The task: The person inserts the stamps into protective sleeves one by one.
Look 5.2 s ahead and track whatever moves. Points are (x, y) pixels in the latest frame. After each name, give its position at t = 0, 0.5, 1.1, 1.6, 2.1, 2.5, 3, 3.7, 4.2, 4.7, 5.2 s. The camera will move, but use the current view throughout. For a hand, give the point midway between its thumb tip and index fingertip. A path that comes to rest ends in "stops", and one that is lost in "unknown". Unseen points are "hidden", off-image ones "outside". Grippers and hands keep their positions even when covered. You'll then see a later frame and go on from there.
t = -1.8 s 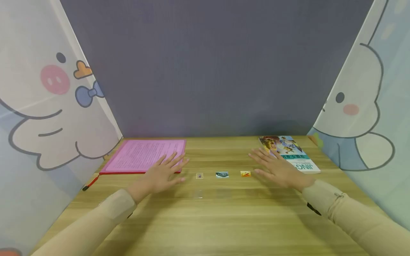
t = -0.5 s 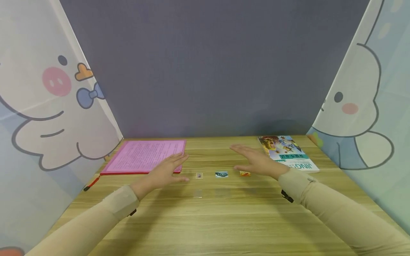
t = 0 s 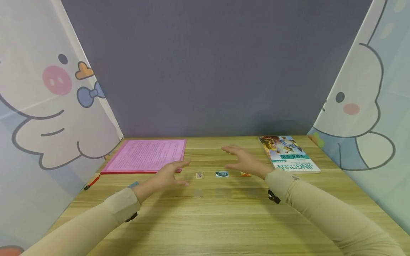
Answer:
small cream stamp with a dark central picture: (199, 176) (199, 176) (199, 176) (199, 176) (199, 175) (199, 175) (200, 175) (199, 168) (203, 160) (212, 148) (216, 143)
small clear plastic stamp sleeve: (198, 193) (198, 193) (198, 193) (198, 193) (197, 194) (197, 194) (197, 194) (198, 190) (200, 170) (201, 155) (203, 148)
left hand: (187, 175) (188, 185) (192, 194) (194, 196) (194, 197) (194, 199) (194, 200) (196, 194) (198, 175) (200, 157) (202, 151)
right hand: (223, 159) (213, 164) (203, 170) (198, 177) (199, 178) (199, 179) (199, 177) (198, 169) (202, 160) (212, 148) (217, 143)

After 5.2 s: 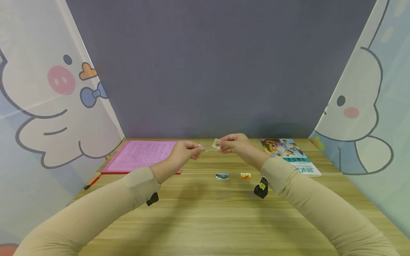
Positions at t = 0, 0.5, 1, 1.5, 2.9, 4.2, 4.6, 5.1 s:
left hand: (202, 152) (205, 152) (207, 151) stops

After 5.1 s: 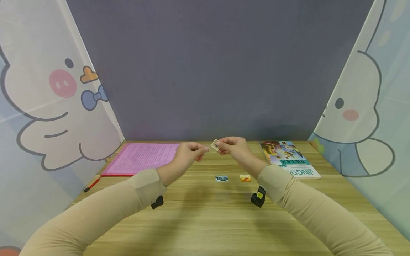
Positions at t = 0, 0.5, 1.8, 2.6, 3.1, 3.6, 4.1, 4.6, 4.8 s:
small cream stamp with a dark central picture: (215, 145) (215, 147) (213, 151) (212, 155) stops
right hand: (216, 145) (215, 146) (213, 151) (212, 156) stops

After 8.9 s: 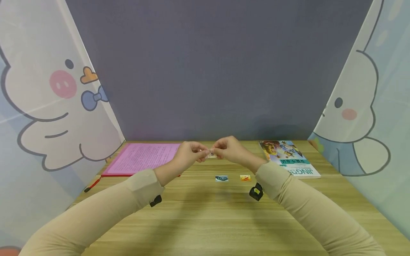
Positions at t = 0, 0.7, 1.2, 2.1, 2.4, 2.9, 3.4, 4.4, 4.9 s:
right hand: (210, 153) (209, 153) (209, 154) (209, 153) (210, 151) (211, 148) stops

